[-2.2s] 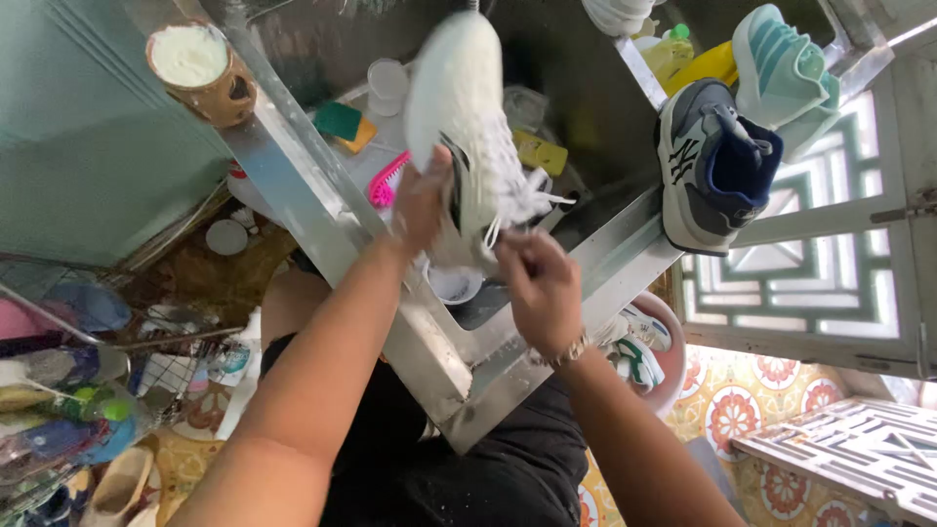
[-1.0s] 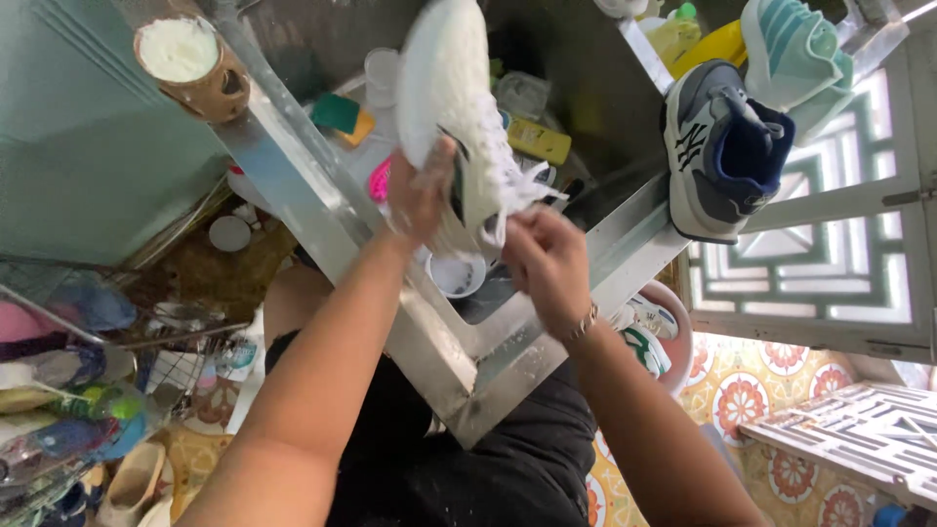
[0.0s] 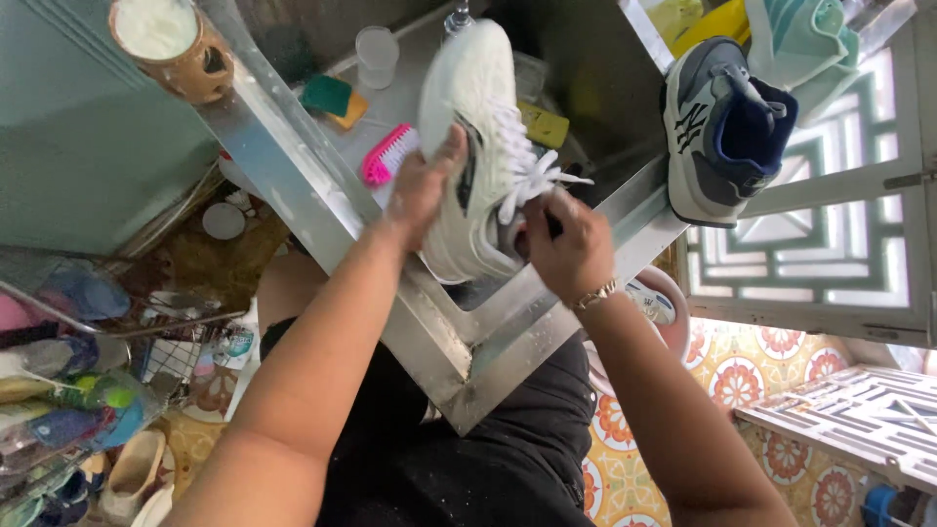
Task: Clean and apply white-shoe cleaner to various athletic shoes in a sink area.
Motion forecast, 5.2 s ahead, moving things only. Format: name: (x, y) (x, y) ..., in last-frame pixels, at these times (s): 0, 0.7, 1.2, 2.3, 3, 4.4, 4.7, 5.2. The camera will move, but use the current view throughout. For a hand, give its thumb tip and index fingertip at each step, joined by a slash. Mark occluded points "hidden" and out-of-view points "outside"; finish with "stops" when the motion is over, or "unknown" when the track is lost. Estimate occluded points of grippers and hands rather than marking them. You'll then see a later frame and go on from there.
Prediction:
white Li-Ning sneaker: (474, 154) (463, 145) (459, 141) (444, 134) (443, 144) (439, 141) (435, 144) (429, 145)
black scrub brush: (545, 220) (515, 235) (516, 236) (507, 246) (510, 233) (496, 234) (602, 195) (510, 230)
left hand: (452, 130)/(475, 137) (447, 135)/(452, 134) (445, 136)/(449, 142) (434, 133)/(436, 134) (426, 126)/(436, 134) (415, 127)/(430, 127) (373, 106)/(442, 106) (360, 105)/(436, 99)
right hand: (529, 217)/(528, 215) (517, 231)/(516, 236) (529, 234)/(526, 226) (517, 258)/(513, 251) (533, 245)/(527, 241) (517, 250)/(510, 244) (613, 235)/(618, 219) (519, 251)/(525, 233)

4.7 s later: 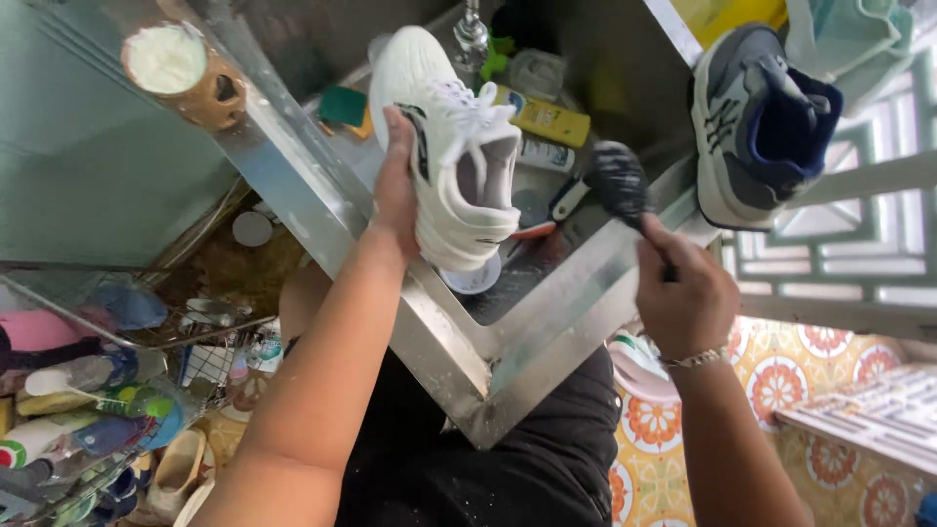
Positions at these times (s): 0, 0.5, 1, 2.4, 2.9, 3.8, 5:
white Li-Ning sneaker: (451, 146) (445, 148) (440, 148) (387, 244) (378, 245) (374, 235) (373, 262)
black scrub brush: (630, 198) (531, 235) (473, 266) (477, 227) stops
white brush with orange and black grip: (534, 231) (534, 231) (534, 231) (534, 231) (519, 227) (494, 176) (425, 295)
left hand: (386, 111)/(458, 106) (373, 110)/(451, 99) (372, 116)/(435, 100) (413, 290)/(404, 273) (422, 283)/(413, 248) (422, 264)/(413, 244) (419, 287)/(418, 264)
right hand: (642, 238)/(647, 221) (541, 255)/(547, 236) (496, 273)/(498, 265) (440, 311)/(414, 269) (516, 221)/(524, 208) (509, 194)/(523, 197) (449, 298)/(449, 269)

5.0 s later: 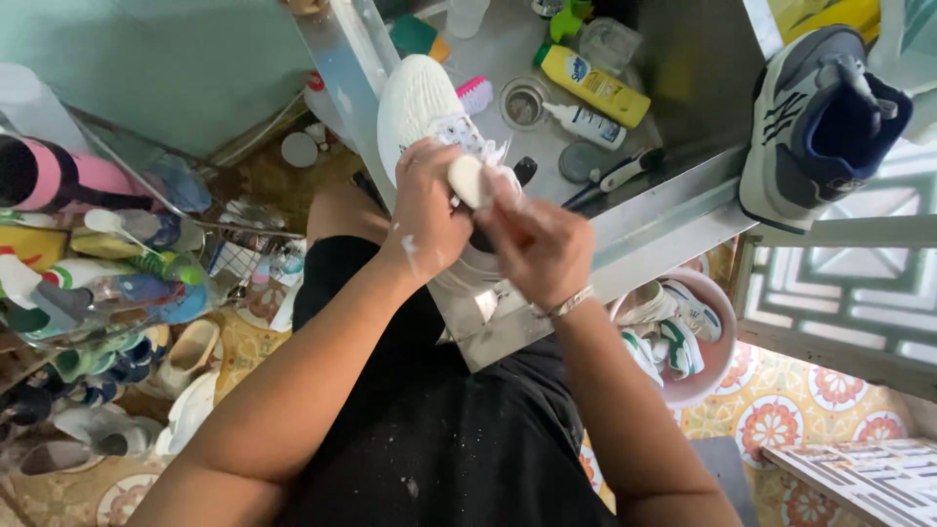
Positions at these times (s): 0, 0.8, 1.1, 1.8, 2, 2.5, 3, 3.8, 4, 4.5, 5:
white Li-Ning sneaker: (436, 158) (444, 153) (447, 170) (462, 176) (460, 173) (557, 147) (667, 46) (669, 51) (668, 53) (638, 60) (606, 83)
white brush with orange and black grip: (480, 193) (491, 191) (510, 180) (490, 212) (504, 191) (515, 98) (524, 23) stops
flexible chrome faucet sprayer: outside outside outside outside outside outside outside outside outside (592, 0) outside
left hand: (472, 195)/(477, 171) (463, 188)/(472, 166) (466, 195)/(474, 186) (479, 210)/(491, 196) (489, 198)/(492, 187) (571, 117)/(582, 99) outside (562, 56)/(541, 76) (572, 32)/(549, 62) outside outside
right hand: (499, 207)/(507, 177) (496, 222)/(498, 182) (506, 218)/(516, 196) (513, 228)/(522, 219) (531, 206)/(536, 175) (580, 109)/(570, 112) (642, 48)/(706, 28) (632, 58)/(736, 29) (631, 58)/(733, 30) (618, 60)/(688, 38) (612, 70)/(593, 65)

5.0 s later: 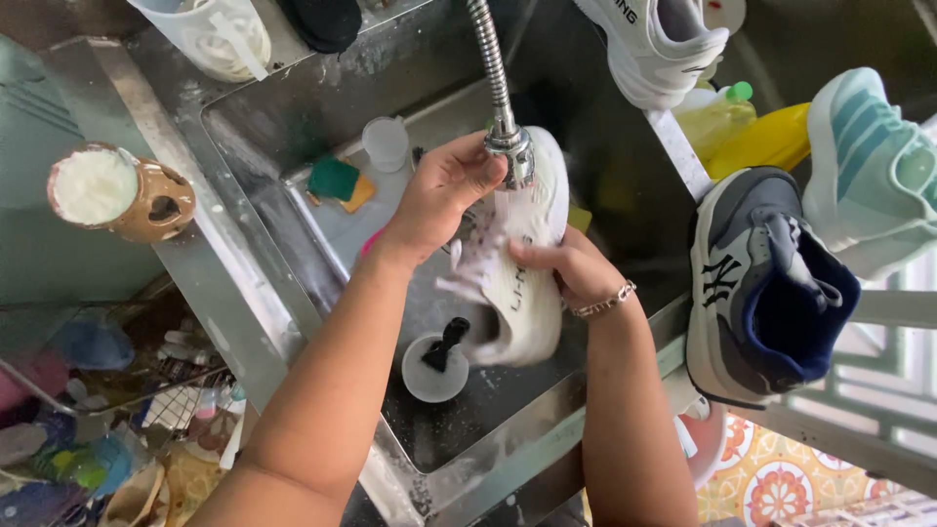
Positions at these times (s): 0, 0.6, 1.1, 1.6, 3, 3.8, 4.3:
white Li-Ning sneaker: (515, 252) (502, 293) (520, 258) (527, 238) (567, 189) (574, 203) (604, 185)
left hand: (502, 165)/(521, 151) (510, 173)/(530, 147) (514, 182)/(529, 143) (513, 180)/(528, 133) (512, 174)/(526, 128) (513, 177)/(524, 135) (509, 172)/(512, 133)
right hand: (517, 248)/(503, 225) (501, 289)/(490, 271) (528, 253)/(510, 231) (556, 222)/(530, 203) (588, 170)/(571, 160) (612, 170)/(583, 166) (596, 177)/(624, 171)

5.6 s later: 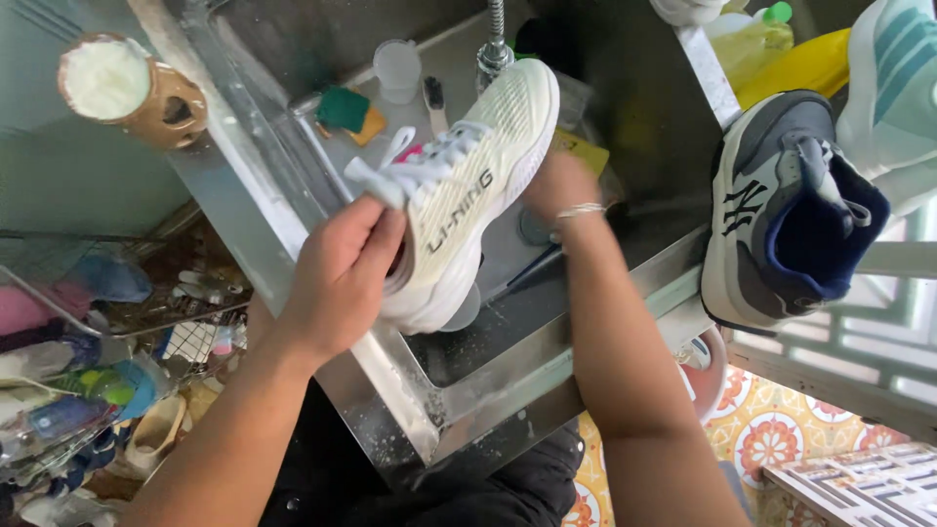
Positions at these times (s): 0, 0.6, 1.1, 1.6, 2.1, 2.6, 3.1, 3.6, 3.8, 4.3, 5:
white Li-Ning sneaker: (461, 190) (409, 294) (391, 301) (367, 345) (355, 336) (323, 282) (327, 247) (360, 239) (361, 242) (336, 251) (354, 239)
black scrub brush: (462, 280) (462, 280) (462, 280) (452, 283) (524, 235) (469, 265) stops
pink scrub brush: (407, 154) (393, 209) (517, 222) (481, 231) stops
small white squeeze bottle: hidden hidden hidden (538, 190) (538, 190) (538, 190) (538, 190) (538, 190) (530, 188) (509, 183) (523, 177)
left hand: (403, 216)/(416, 210) (391, 329)/(392, 301) (357, 335)/(369, 303) (343, 360)/(346, 327) (329, 387)/(326, 351) (315, 339)/(300, 317) (307, 318)/(299, 301) (353, 327)/(336, 315) (351, 325)/(334, 312) (343, 331)/(320, 312) (362, 335)/(339, 316)
right hand: (512, 176)/(524, 165) (414, 220)/(416, 210) (500, 217)/(509, 197) (450, 295)/(454, 273) (572, 212)/(575, 206) (512, 213)/(515, 206) (436, 179)/(424, 152) (504, 178)/(523, 148) (515, 197)/(528, 164) (512, 205)/(519, 169) (507, 232)/(532, 231)

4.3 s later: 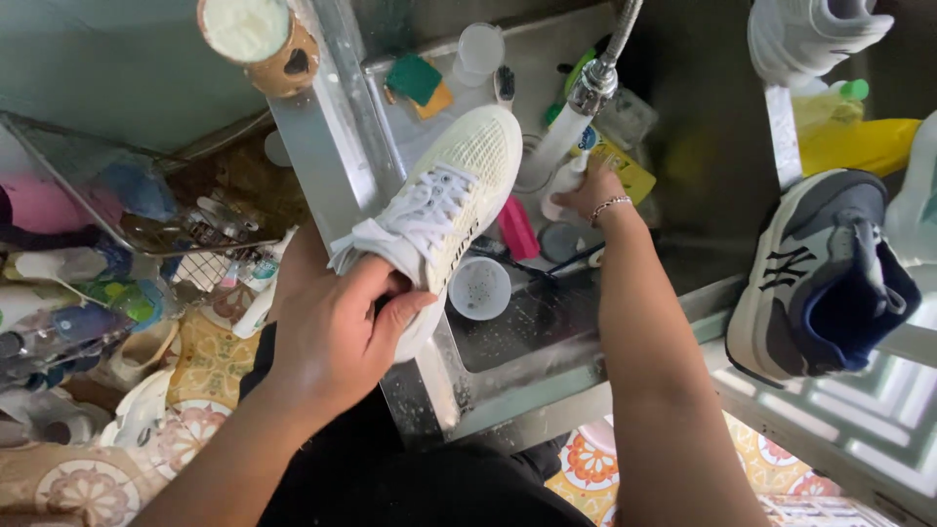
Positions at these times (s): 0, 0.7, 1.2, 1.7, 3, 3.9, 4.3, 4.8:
white Li-Ning sneaker: (436, 220) (455, 211) (428, 223) (425, 234) (383, 267) (377, 249) (385, 249) (393, 259)
pink scrub brush: (517, 230) (517, 230) (512, 225) (465, 288) (528, 160) stops
left hand: (430, 297)/(408, 274) (446, 304)/(424, 282) (424, 294)/(403, 269) (427, 312)/(395, 271) (396, 326)/(406, 337) (389, 312)/(402, 311) (390, 313)/(400, 322) (399, 336)/(390, 325)
right hand: (554, 204)/(568, 170) (542, 229)/(565, 232) (498, 211)/(518, 186) (458, 298)/(459, 263) (437, 281)/(422, 225) (444, 281)/(432, 302) (441, 291)/(430, 264) (445, 289)/(447, 261)

